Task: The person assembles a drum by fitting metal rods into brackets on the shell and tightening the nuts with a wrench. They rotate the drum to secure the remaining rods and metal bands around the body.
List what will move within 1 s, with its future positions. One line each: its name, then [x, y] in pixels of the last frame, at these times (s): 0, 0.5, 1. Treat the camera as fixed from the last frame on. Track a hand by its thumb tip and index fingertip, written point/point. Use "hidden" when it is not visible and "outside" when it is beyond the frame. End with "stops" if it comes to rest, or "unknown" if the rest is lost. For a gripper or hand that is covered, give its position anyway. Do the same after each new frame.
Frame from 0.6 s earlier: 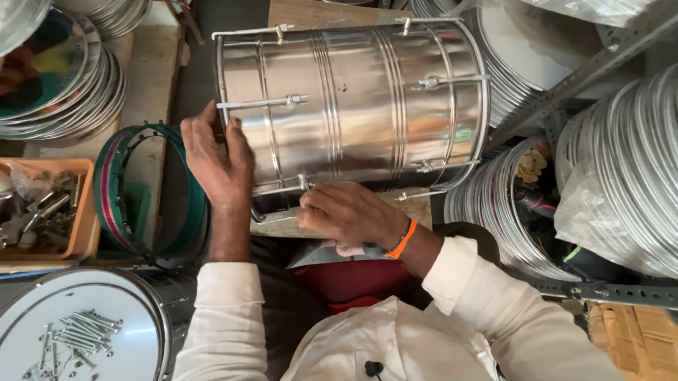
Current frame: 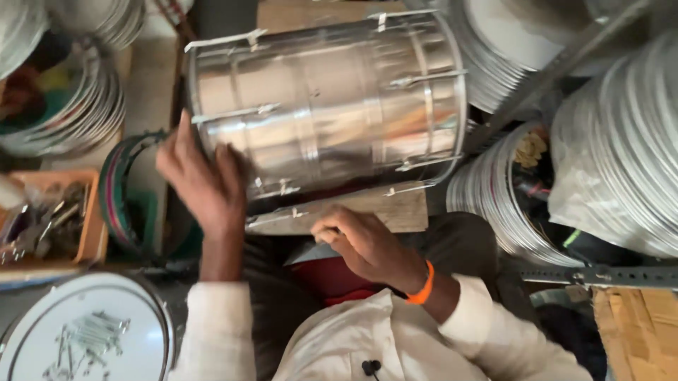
small metal wrench: [328, 234] [307, 235] [218, 213]
left hand: [227, 152]/[195, 128] [326, 231]/[323, 232] [223, 194]/[206, 173]
right hand: [329, 237]/[323, 231] [449, 180]/[478, 133] [457, 135]/[474, 115]

